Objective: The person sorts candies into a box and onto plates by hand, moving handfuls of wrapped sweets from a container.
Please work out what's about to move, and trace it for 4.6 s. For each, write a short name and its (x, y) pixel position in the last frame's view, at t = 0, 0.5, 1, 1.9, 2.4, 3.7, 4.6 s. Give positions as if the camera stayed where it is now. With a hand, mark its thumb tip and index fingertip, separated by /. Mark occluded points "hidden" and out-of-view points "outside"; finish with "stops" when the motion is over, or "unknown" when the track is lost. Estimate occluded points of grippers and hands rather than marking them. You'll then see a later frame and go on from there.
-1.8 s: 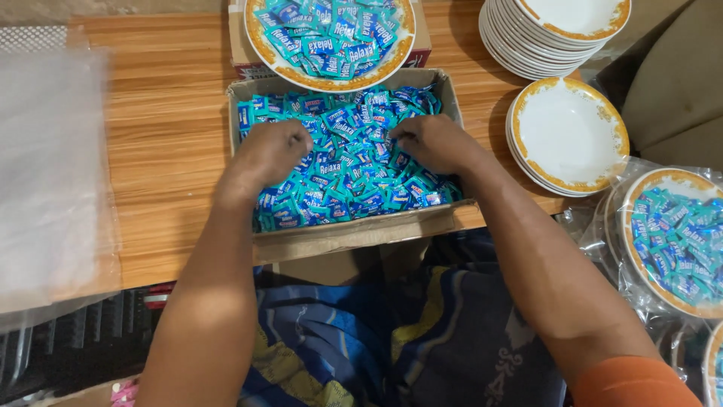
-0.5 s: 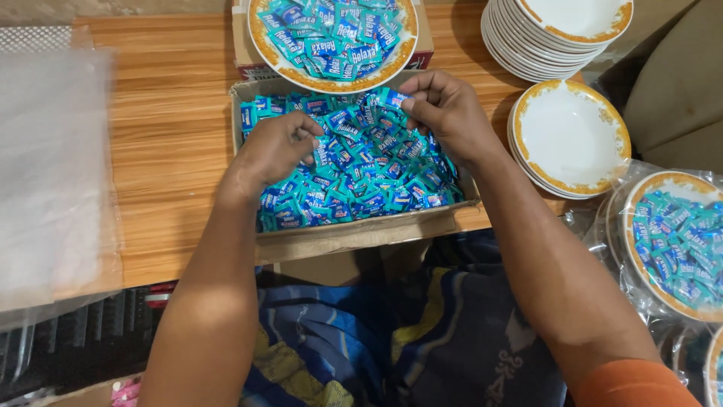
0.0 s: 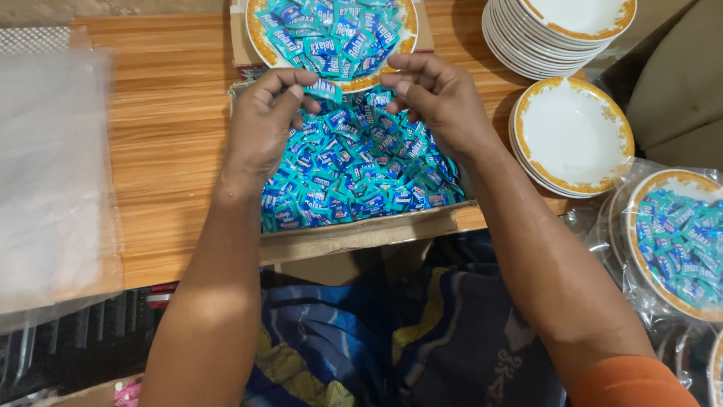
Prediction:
blue wrapped candy: hidden hidden hidden hidden hidden (380, 153) (396, 64)
left hand: (299, 90)/(315, 81) (291, 88)/(302, 94) (323, 169)/(325, 153) (311, 87)/(312, 68) (342, 99)/(312, 61) (308, 143)/(318, 145) (298, 80)/(308, 70)
right hand: (394, 84)/(389, 60) (389, 128)/(382, 126) (362, 156)/(345, 136) (391, 69)/(387, 59) (354, 89)/(354, 70) (384, 163)/(382, 149) (406, 64)/(408, 60)

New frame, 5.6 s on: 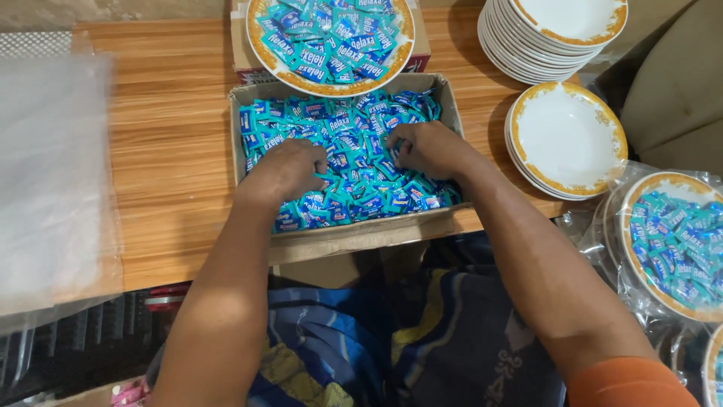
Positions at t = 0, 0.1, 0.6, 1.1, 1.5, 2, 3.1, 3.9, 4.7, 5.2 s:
blue wrapped candy: hidden hidden (385, 132) (385, 70) hidden hidden hidden hidden hidden hidden
blue wrapped candy: hidden hidden (303, 139) (306, 72) hidden hidden hidden hidden hidden hidden
blue wrapped candy: hidden hidden hidden hidden hidden hidden (319, 135) (294, 60) stops
blue wrapped candy: hidden hidden hidden hidden hidden hidden (386, 135) (372, 62) stops
left hand: (319, 185)/(321, 171) (319, 186)/(319, 172) (302, 140)/(310, 133) (291, 75)/(298, 75) (327, 86)/(312, 70) (298, 77)/(284, 77) (312, 142)/(313, 129) (288, 72)/(281, 58) (323, 178)/(327, 161) (316, 150)/(325, 151)
right hand: (400, 159)/(388, 145) (399, 159)/(391, 149) (403, 135)/(389, 125) (403, 70)/(395, 59) (358, 84)/(361, 68) (392, 80)/(397, 87) (394, 135)/(387, 134) (402, 70)/(401, 50) (394, 161)/(382, 145) (394, 148)/(391, 147)

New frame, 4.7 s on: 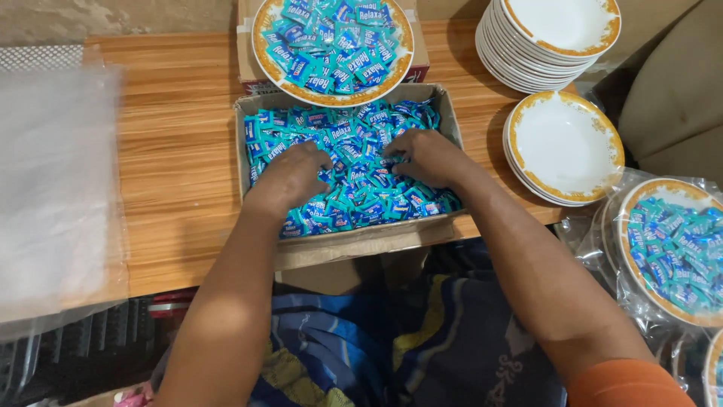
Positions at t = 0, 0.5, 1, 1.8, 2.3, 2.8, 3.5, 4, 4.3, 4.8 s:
gold-rimmed plate of blue candies: (332, 44) (332, 44) (332, 44) (332, 44) (332, 44) (332, 44) (331, 39) (333, 43) (347, 37) (349, 41)
clear plastic bag: hidden hidden hidden hidden hidden hidden (330, 34) (332, 38) (342, 37) (343, 44)
blue wrapped candy: hidden (326, 168) (321, 113) (316, 78) (316, 78) hidden hidden hidden hidden hidden
blue wrapped candy: hidden (386, 153) (395, 105) (357, 85) hidden hidden hidden hidden hidden hidden
left hand: (324, 185)/(328, 169) (317, 157)/(326, 158) (303, 114)/(312, 100) (305, 77)/(294, 77) (303, 76)/(286, 52) (299, 74)/(287, 48) (272, 58)/(273, 49) (268, 69)/(257, 40) (270, 83)/(288, 72) (317, 122)/(289, 115)
right hand: (393, 168)/(382, 153) (393, 155)/(390, 154) (399, 112)/(399, 101) (366, 89)/(358, 80) (338, 117)/(337, 72) (309, 106)/(308, 62) (397, 70)/(408, 77) (383, 78)/(378, 76) (389, 81)/(394, 72) (391, 88)/(402, 78)

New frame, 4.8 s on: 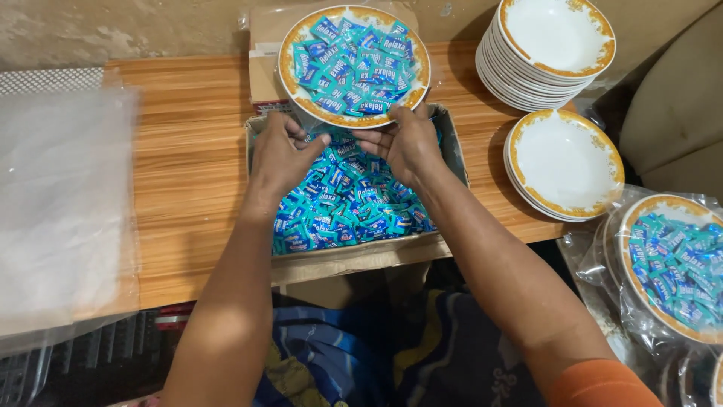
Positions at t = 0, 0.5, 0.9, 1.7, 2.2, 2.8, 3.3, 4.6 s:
gold-rimmed plate of blue candies: (354, 66) (349, 67) (353, 64) (365, 60) (370, 56) (350, 53) (350, 53) (355, 74)
clear plastic bag: (348, 68) (344, 70) (351, 72) (362, 89) (367, 101) (356, 99) (358, 100) (355, 78)
left hand: (323, 141)/(296, 134) (307, 113)/(315, 123) (306, 130)/(310, 130) (307, 122)/(307, 135) (314, 165)/(319, 178) (313, 147)/(312, 154) (300, 145)/(302, 153) (298, 133)/(302, 133)
right hand: (393, 108)/(404, 99) (395, 102)/(400, 99) (388, 105)/(400, 95) (393, 103)/(414, 89) (393, 98)/(411, 83) (358, 149)/(350, 128) (504, 93)/(440, 39) (419, 117)/(431, 113)

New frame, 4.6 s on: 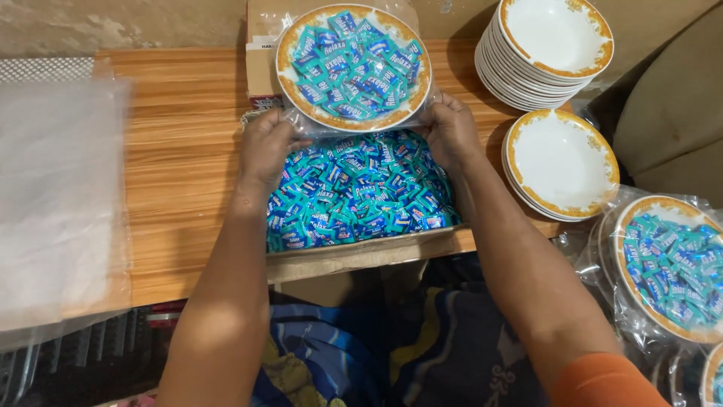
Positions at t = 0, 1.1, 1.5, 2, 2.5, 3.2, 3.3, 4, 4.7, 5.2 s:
gold-rimmed plate of blue candies: (354, 68) (354, 100) (365, 113) (500, 130) (666, 222) (676, 269) stops
empty gold-rimmed white plate: (563, 163) (563, 163) (563, 163) (563, 163) (563, 163) (563, 163) (563, 163) (547, 161) (525, 107) (340, 70)
clear plastic bag: (354, 72) (351, 100) (363, 116) (494, 134) (659, 223) (672, 269) stops
left hand: (295, 128)/(299, 127) (279, 106)/(284, 112) (298, 107)/(299, 105) (423, 149)/(419, 140) (606, 212)/(609, 191) (586, 203)/(579, 198) (545, 184)/(537, 191) (506, 168)/(499, 166) (460, 133)/(460, 118) (287, 106)/(257, 78)
right hand: (417, 113)/(430, 110) (411, 134)/(408, 91) (446, 111)/(439, 104) (598, 112)/(593, 86) outside outside outside/(713, 167) (595, 164)/(589, 170) (587, 101)/(592, 92) (409, 93)/(405, 60)

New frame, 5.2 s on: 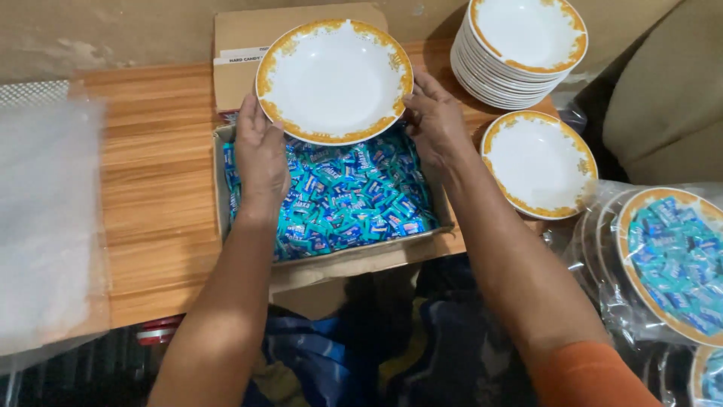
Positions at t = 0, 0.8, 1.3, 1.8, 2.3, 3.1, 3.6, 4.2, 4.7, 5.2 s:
empty gold-rimmed white plate: (334, 81) (325, 78) (325, 78) (325, 78) (325, 78) (325, 78) (325, 78) (325, 78) (343, 77) (465, 62)
clear plastic bag: (51, 220) (51, 220) (51, 220) (51, 220) (39, 245) (245, 115) (295, 101) (290, 98) (298, 91) (295, 94)
left hand: (283, 119)/(251, 92) (256, 123)/(255, 112) (144, 194)/(144, 194) (149, 262)/(99, 258) (103, 212)/(107, 213) (335, 192)/(323, 154) (325, 190)/(319, 172) (228, 145)/(239, 124) (252, 142)/(248, 136) (266, 147)/(253, 141)
right hand: (405, 101)/(399, 68) (358, 168)/(350, 157) (333, 216)/(324, 181) (278, 220)/(263, 216) (198, 255)/(192, 256) (357, 144)/(365, 148) (381, 122)/(378, 139) (380, 152)/(360, 137) (387, 108)/(381, 98) (526, 102)/(503, 96)

